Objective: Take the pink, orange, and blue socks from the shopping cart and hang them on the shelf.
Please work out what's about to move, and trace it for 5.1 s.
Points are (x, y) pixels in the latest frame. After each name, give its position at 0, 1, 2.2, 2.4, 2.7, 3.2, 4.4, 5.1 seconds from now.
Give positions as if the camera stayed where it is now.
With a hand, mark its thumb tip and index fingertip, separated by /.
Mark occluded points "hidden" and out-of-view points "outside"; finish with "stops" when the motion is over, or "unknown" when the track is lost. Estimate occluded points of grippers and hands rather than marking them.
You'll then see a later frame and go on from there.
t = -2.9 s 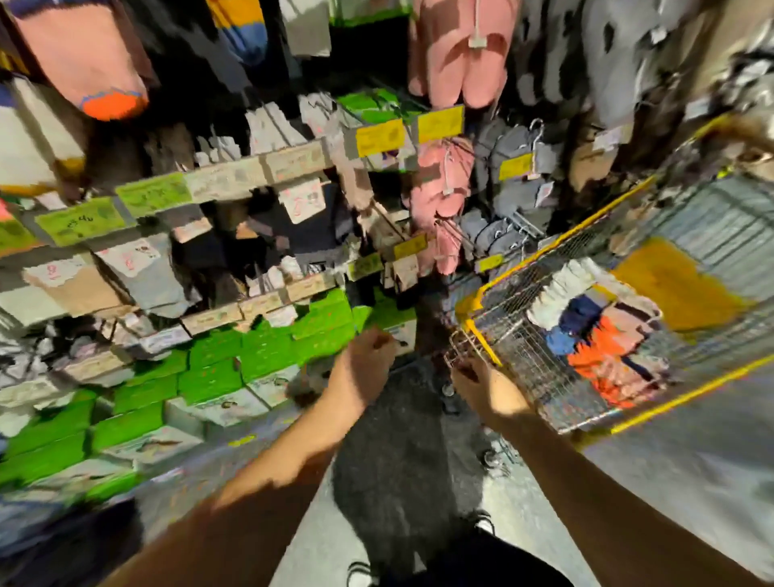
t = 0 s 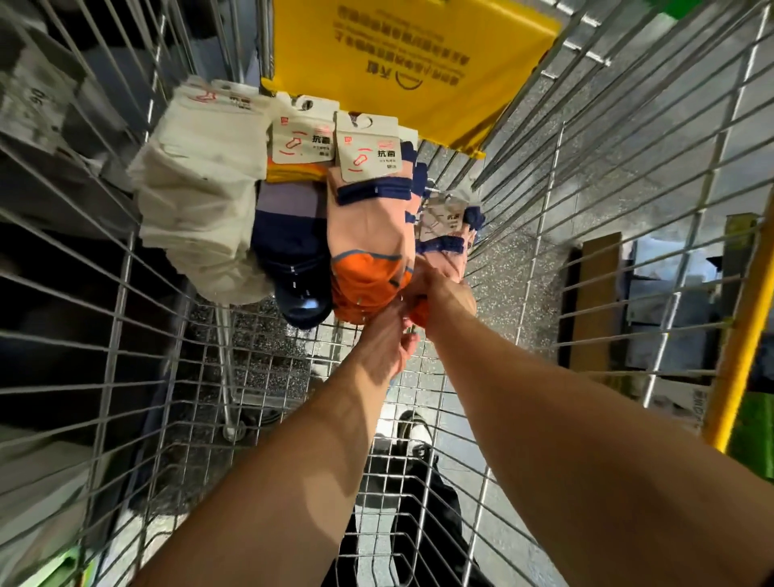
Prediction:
pink, orange and blue sock pair: (443, 257) (588, 518) hidden hidden hidden hidden hidden hidden
left hand: (418, 295)/(419, 304) (504, 419)/(460, 336) unknown
right hand: (415, 267)/(411, 275) (519, 467)/(494, 392) unknown

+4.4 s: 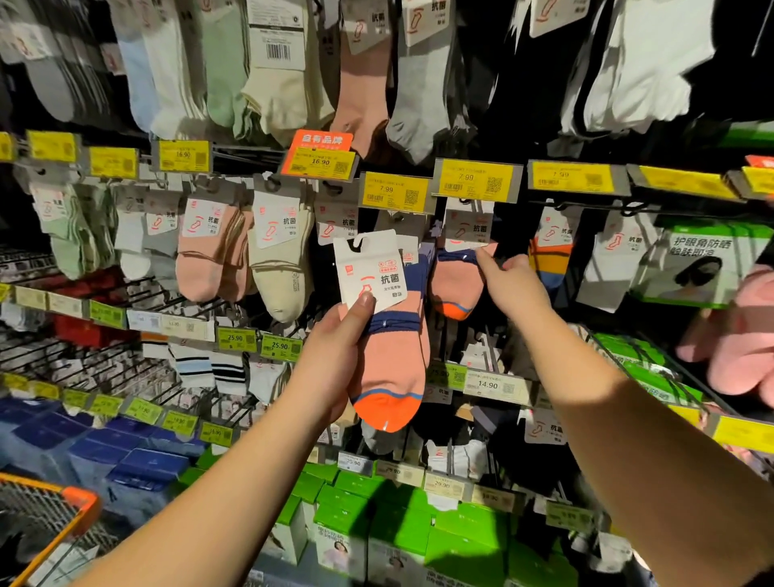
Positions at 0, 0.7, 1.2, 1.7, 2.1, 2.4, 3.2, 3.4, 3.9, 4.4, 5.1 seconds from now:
pink, orange and blue sock pair: (387, 341) (410, 360) (420, 357) (469, 292) (469, 268) (469, 269) (481, 260) (481, 260) hidden hidden hidden
pink, orange and blue sock pair: hidden hidden (375, 308) (381, 308) (387, 305) (385, 306) (418, 309) (436, 311) (460, 282) (460, 276) (462, 274)
left hand: (371, 291)/(384, 298) (398, 320)/(401, 317) (397, 306)/(392, 309) (361, 294)/(368, 292) (365, 294)/(373, 290) (365, 293)/(373, 289) (399, 296)/(408, 295) (420, 297)/(429, 294) (442, 270)/(454, 268) (439, 295)/(450, 290) (419, 370)/(424, 370)
right hand: (482, 247)/(505, 266) (424, 328)/(425, 326) (435, 333)/(451, 319) (485, 267)/(485, 260) (484, 235)/(487, 232) (489, 239)/(492, 241) (493, 277)/(480, 285) (467, 288)/(454, 289) (477, 248)/(473, 243) (476, 239)/(482, 254) (489, 328)/(511, 334)

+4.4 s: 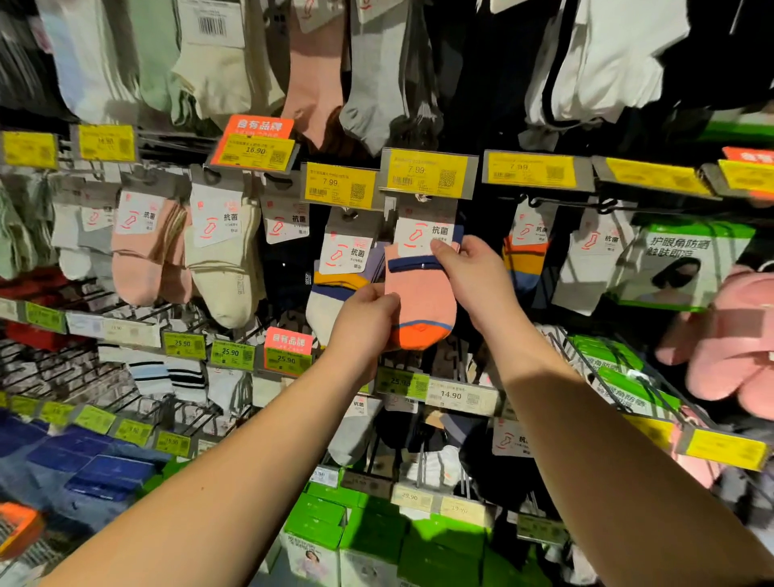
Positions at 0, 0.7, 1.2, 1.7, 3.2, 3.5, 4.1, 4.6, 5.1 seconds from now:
pink, orange and blue sock pair: (420, 278) (425, 262) stops
pink, orange and blue sock pair: hidden hidden outside outside outside outside outside outside (518, 515)
left hand: (393, 300)/(405, 295) (372, 382)/(378, 381) outside outside outside outside outside outside (502, 457)/(511, 445)
right hand: (434, 238)/(441, 255) (446, 336)/(472, 343) outside outside outside outside outside outside (542, 463)/(566, 459)

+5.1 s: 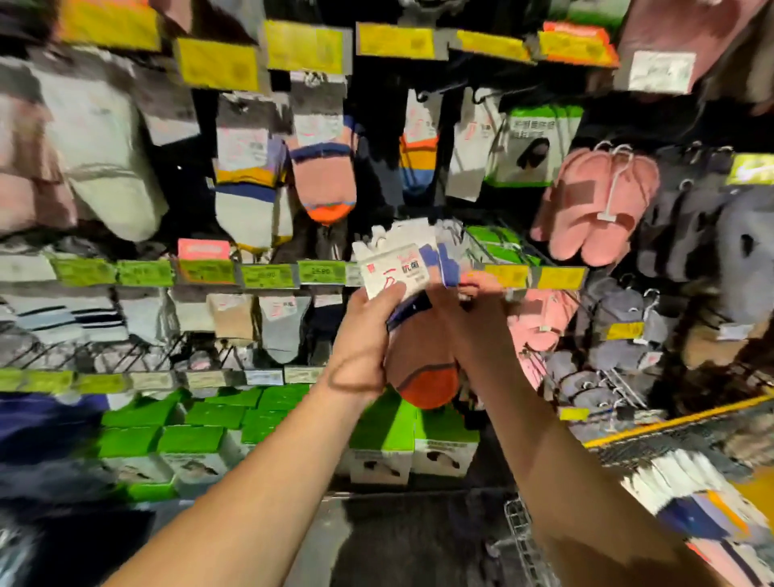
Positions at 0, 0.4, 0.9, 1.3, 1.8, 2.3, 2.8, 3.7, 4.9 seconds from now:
pink, orange and blue sock pair: (415, 324) (353, 299) (366, 275) (359, 273) (386, 234) (401, 164) (388, 163) (391, 148) hidden
pink, orange and blue sock pair: hidden hidden hidden (308, 250) (320, 260) (320, 233) (336, 229) (357, 243) (404, 170)
left hand: (402, 292)/(408, 283) (355, 268)/(348, 256) (333, 235)/(328, 234) (321, 234)/(314, 236) (307, 223)/(282, 212) (295, 193)/(286, 185) (313, 188)/(304, 179) (343, 210)/(327, 194) (296, 174)/(298, 175)
right hand: (428, 286)/(447, 283) (351, 262)/(362, 272) (376, 237)/(385, 242) (359, 236)/(344, 243) (392, 205)/(389, 202) (408, 138)/(407, 128) (397, 133)/(388, 153) (374, 193)/(371, 205) (413, 121)/(415, 118)

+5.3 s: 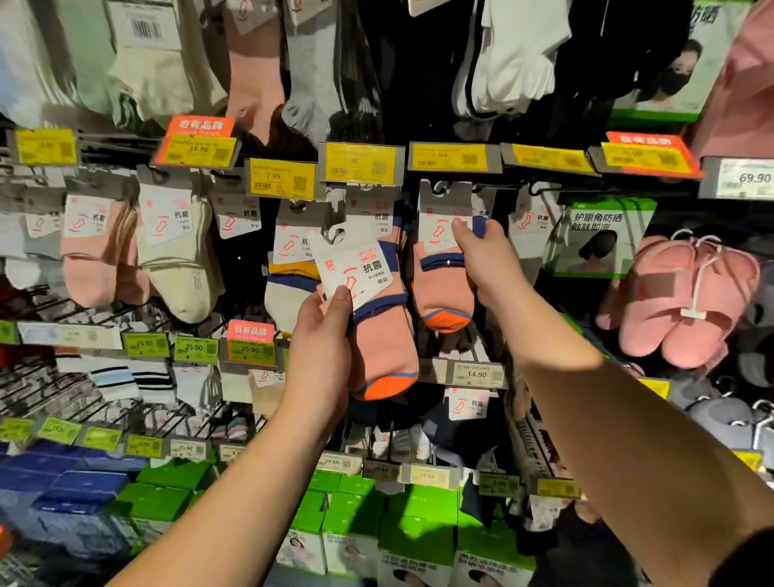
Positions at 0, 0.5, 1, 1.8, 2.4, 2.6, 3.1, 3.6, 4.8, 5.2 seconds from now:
pink, orange and blue sock pair: (374, 317) (378, 321) (385, 328) (445, 280) (442, 257) (440, 253) (444, 246) (444, 246) hidden hidden
pink, orange and blue sock pair: hidden hidden hidden (363, 313) (374, 311) (378, 312) (378, 316) (416, 319) (439, 256) (436, 257)
left hand: (343, 285)/(350, 282) (342, 293)/(351, 289) (352, 303)/(357, 297) (339, 297)/(336, 287) (347, 294)/(348, 282) (350, 295)/(349, 282) (351, 300)/(350, 289) (399, 301)/(402, 289) (432, 267)/(423, 263) (428, 288)/(421, 279)
right hand: (456, 217)/(460, 224) (452, 222)/(471, 234) (432, 282)/(426, 291) (465, 245)/(463, 246) (461, 223)/(469, 231) (458, 223)/(477, 236) (467, 232)/(484, 247) (437, 295)/(421, 298) (445, 227)/(457, 257) (452, 247)/(476, 269)

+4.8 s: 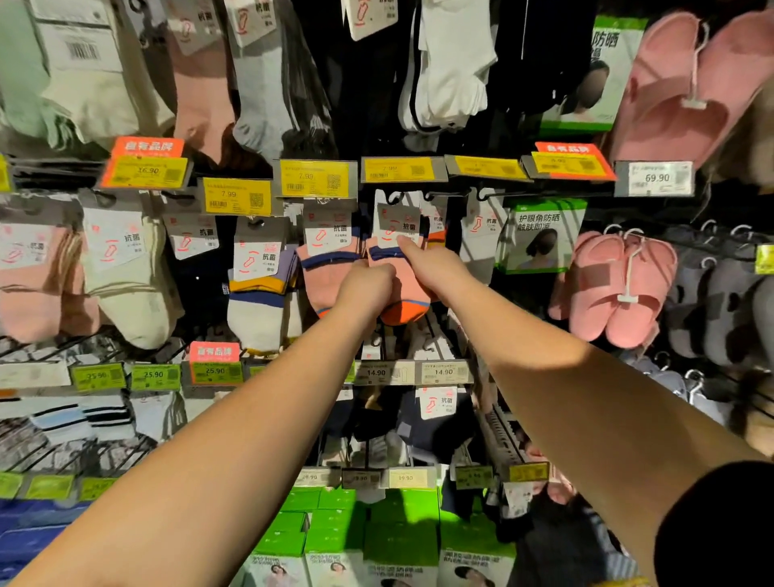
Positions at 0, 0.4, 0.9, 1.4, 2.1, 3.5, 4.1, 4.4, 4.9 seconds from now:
bunch of pink, orange and blue socks: hidden hidden outside outside outside outside (572, 483) (473, 405) (393, 323)
left hand: (392, 273)/(383, 270) (391, 294)/(384, 286) (471, 470)/(474, 478) outside outside outside (565, 461)/(563, 461) (465, 387)/(471, 383) (388, 310)/(371, 290)
right hand: (402, 234)/(416, 263) (410, 253)/(434, 272) (508, 537)/(509, 557) outside outside outside (578, 480)/(594, 474) (476, 397)/(497, 386) (402, 307)/(406, 289)

